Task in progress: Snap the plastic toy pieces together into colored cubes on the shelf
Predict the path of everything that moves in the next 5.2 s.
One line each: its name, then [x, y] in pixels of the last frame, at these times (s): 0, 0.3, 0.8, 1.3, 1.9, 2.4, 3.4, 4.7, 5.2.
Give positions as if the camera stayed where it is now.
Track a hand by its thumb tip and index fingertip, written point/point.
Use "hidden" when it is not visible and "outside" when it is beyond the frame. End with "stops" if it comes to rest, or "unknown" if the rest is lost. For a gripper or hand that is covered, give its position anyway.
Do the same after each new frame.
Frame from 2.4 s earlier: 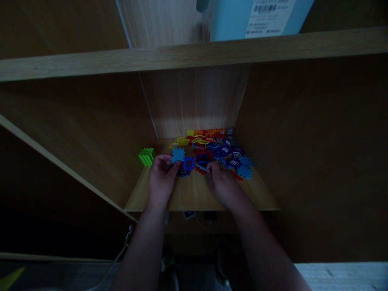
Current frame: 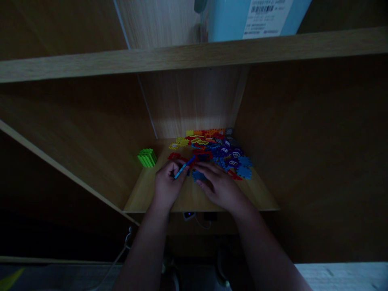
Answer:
light blue square tile: [180, 171] [180, 171] [165, 160] [172, 164] [184, 172] [181, 186] [190, 188] hidden hidden
dark blue square frame piece: [190, 161] [194, 163] [200, 159] [199, 159] hidden hidden hidden hidden hidden
light blue square tile: [198, 175] [198, 175] [198, 175] [198, 175] [191, 185] [195, 186] [191, 181] [188, 187] [188, 187]
left hand: [187, 167]/[176, 177] [188, 169]/[175, 176] [172, 159]/[167, 162] [176, 164]/[174, 169] [177, 175]/[187, 170] [170, 183]/[179, 175] [186, 197]/[184, 183] [184, 194]/[183, 195] [183, 194]/[182, 195]
right hand: [199, 181]/[192, 167] [200, 180]/[195, 169] [205, 173]/[200, 163] [198, 184]/[200, 182] [193, 192]/[194, 191] [201, 193]/[201, 189] [199, 189]/[203, 182] [195, 194]/[197, 185] [196, 195]/[197, 184]

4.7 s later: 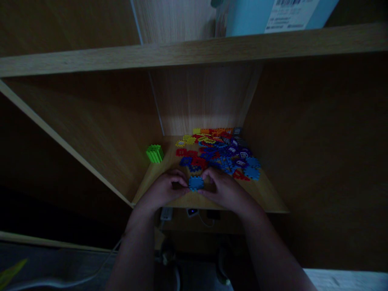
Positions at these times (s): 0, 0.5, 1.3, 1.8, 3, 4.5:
light blue square tile: [252, 174] [252, 174] [252, 174] [252, 173] [197, 173] [197, 180]
left hand: [190, 190]/[189, 191] [189, 190]/[189, 191] [186, 184]/[184, 188] [185, 183]/[183, 188] [194, 172]/[192, 165] [191, 189]/[193, 169]
right hand: [201, 191]/[204, 182] [202, 192]/[204, 182] [201, 191]/[203, 180] [253, 174]/[251, 174] [204, 183]/[204, 179] [203, 186]/[207, 182]

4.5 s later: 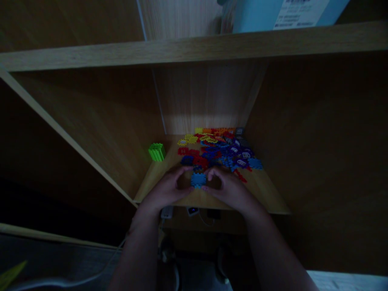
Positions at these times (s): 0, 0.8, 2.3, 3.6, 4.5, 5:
light blue square tile: [255, 163] [255, 163] [250, 164] [200, 174] [199, 178] [199, 179]
right hand: [205, 186]/[209, 181] [205, 186]/[208, 181] [244, 167]/[252, 160] [205, 183]/[209, 170] [203, 186]/[205, 174] [203, 186]/[205, 174]

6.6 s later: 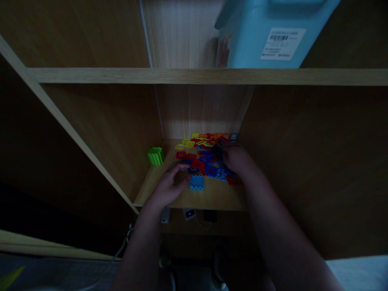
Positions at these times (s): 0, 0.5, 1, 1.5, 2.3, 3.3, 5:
light blue square tile: hidden [191, 165] [196, 178] [197, 178] stops
left hand: [189, 176]/[190, 167] [186, 167]/[185, 163] [194, 175]/[193, 170] [197, 191]/[192, 168] [196, 189]/[195, 170] [196, 189]/[195, 170] [194, 185]/[192, 170]

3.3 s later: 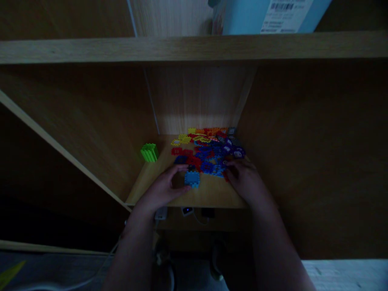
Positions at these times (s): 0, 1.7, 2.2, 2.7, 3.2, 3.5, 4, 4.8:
light blue square tile: hidden [196, 142] [183, 162] [189, 176] [195, 173] [192, 175] stops
left hand: [190, 187]/[189, 168] [188, 183]/[186, 168] [176, 162]/[181, 164] [190, 171]/[191, 170] [190, 184]/[184, 164] [192, 191]/[188, 166] [190, 187]/[188, 166] [190, 187]/[188, 166]
right hand: [228, 168]/[226, 165] [195, 142]/[196, 141] [184, 181]/[177, 177] [196, 187]/[195, 180] [200, 181]/[205, 175] [198, 183]/[201, 177] [197, 184]/[199, 178] [215, 167]/[212, 163]

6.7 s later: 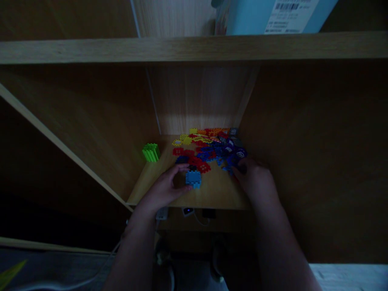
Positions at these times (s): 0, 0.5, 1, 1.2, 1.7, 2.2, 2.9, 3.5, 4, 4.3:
light blue square tile: hidden hidden hidden hidden hidden [214, 169] [216, 170] [210, 178] [211, 177] [203, 171]
right hand: [233, 168]/[237, 166] [210, 173]/[207, 166] [210, 174]/[208, 167] [210, 174]/[208, 168] [211, 174]/[210, 166] [215, 170]/[215, 170] [217, 168]/[217, 169] [216, 168]/[218, 171] [215, 183]/[214, 172] [208, 180]/[210, 168]

